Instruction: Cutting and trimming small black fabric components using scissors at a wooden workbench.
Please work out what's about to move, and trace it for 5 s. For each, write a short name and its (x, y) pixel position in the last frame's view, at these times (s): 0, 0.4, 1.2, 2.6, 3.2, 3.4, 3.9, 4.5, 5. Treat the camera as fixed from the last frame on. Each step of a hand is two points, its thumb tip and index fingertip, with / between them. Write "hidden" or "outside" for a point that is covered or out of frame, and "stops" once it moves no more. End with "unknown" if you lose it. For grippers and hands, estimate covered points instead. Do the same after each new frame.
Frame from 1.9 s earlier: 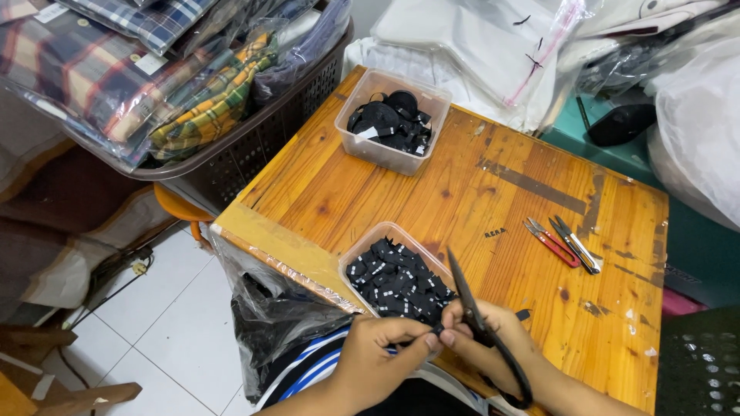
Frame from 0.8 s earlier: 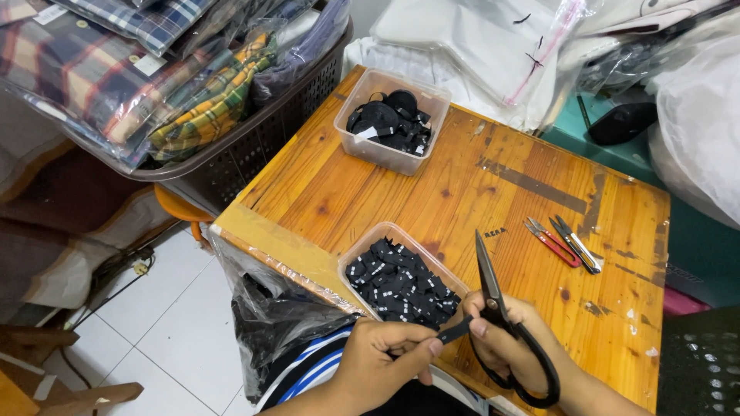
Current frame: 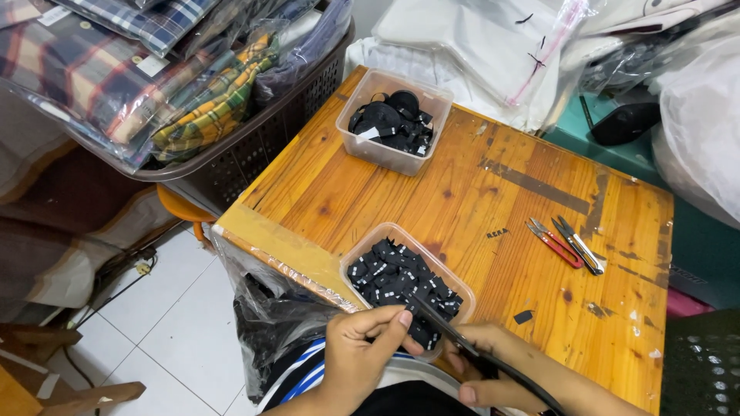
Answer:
large black scissors: (476, 354) (474, 353) (468, 347) (523, 325) (489, 323) (490, 325) (481, 345) stops
black fabric label strip: (409, 307) (414, 312) (415, 311) (460, 340) (447, 330) (431, 322) (407, 295) (414, 303) (409, 301)
left hand: (407, 317)/(417, 315) (414, 321)/(425, 322) (414, 319)/(425, 322) (447, 353)/(448, 357) (436, 340)/(440, 338) (421, 326)/(426, 324) (398, 298)/(411, 303) (411, 307)/(421, 313) (404, 305)/(418, 313)
right hand: (454, 395)/(470, 375) (448, 385)/(474, 369) (450, 358)/(465, 371) (500, 329)/(500, 332) (462, 324)/(462, 327) (474, 351)/(461, 331) (472, 391)/(464, 362) (457, 382)/(473, 368) (488, 402)/(469, 365)

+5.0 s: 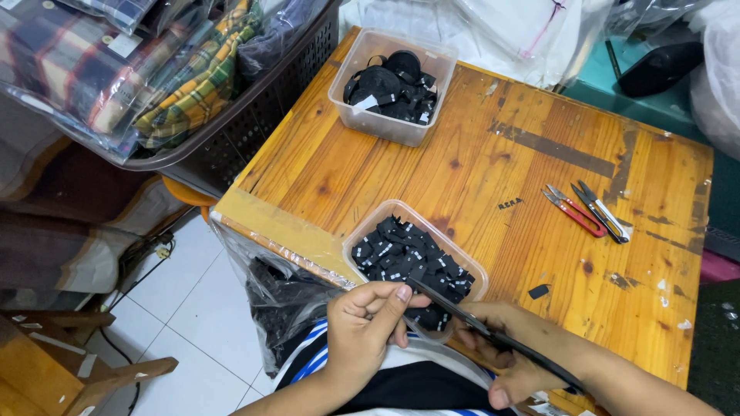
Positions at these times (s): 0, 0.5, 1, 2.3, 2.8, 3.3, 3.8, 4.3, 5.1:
large black scissors: (488, 333) (489, 331) (488, 332) (515, 292) (560, 284) (519, 287) (506, 327) (484, 335) (479, 332)
black fabric label strip: (409, 285) (415, 288) (416, 289) (452, 309) (484, 304) (462, 309) (402, 328) (407, 334) (410, 333)
left hand: (404, 290)/(420, 297) (413, 293)/(423, 302) (414, 292)/(423, 301) (451, 331)/(451, 314) (448, 337)/(453, 291) (449, 319)/(451, 319) (400, 290)/(404, 284) (418, 296)/(420, 296) (421, 298)/(423, 298)
right hand: (495, 397)/(477, 351) (473, 379)/(475, 357) (452, 347)/(483, 356) (477, 293)/(475, 296) (529, 286)/(519, 281) (483, 293)/(482, 298) (491, 386)/(496, 355) (454, 365)/(484, 355) (448, 346)/(478, 352)

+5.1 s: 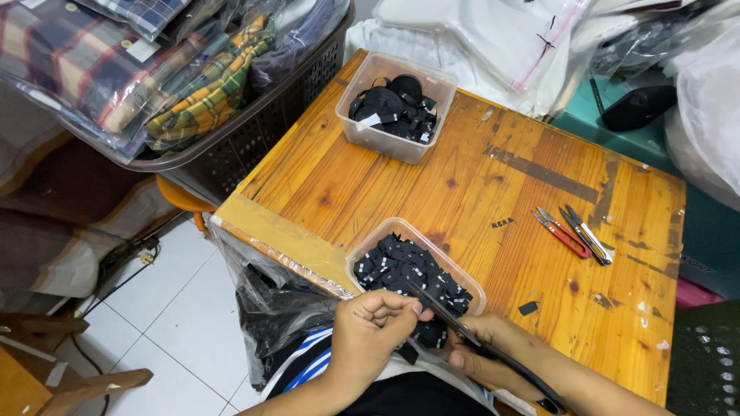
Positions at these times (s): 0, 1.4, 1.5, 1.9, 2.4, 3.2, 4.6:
large black scissors: (475, 342) (504, 313) (502, 315) (500, 342) (496, 344) (484, 343) (488, 330)
black fabric label strip: (409, 342) (452, 322) (444, 316) (414, 293) (407, 291) (417, 301) (449, 332)
left hand: (420, 308)/(422, 308) (447, 337)/(449, 347) (438, 327)/(444, 332) (407, 306)/(413, 305) (401, 299)/(416, 298) (418, 307)/(432, 310) (451, 342)/(456, 348)
right hand: (446, 355)/(474, 363) (469, 313)/(468, 318) (463, 347)/(470, 321) (474, 396)/(488, 362) (469, 395)/(497, 364) (451, 358)/(473, 368) (451, 338)/(453, 338)

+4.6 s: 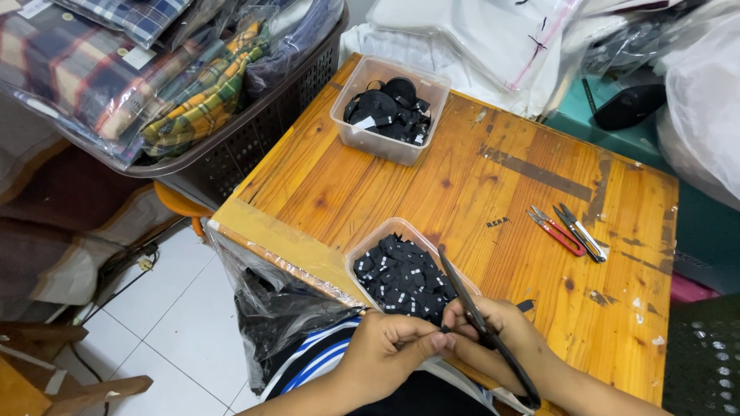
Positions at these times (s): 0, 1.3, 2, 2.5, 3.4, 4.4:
large black scissors: (483, 328) (486, 347) (472, 336) (467, 331) (473, 342) (471, 330)
black fabric label strip: (444, 330) (412, 300) stops
left hand: (446, 340)/(451, 346) (411, 306)/(422, 310) stops
right hand: (447, 336)/(449, 336) (459, 398)/(470, 373) (449, 342)/(467, 361) (459, 338)/(465, 360) (436, 358)/(462, 365) (466, 333)/(470, 362)

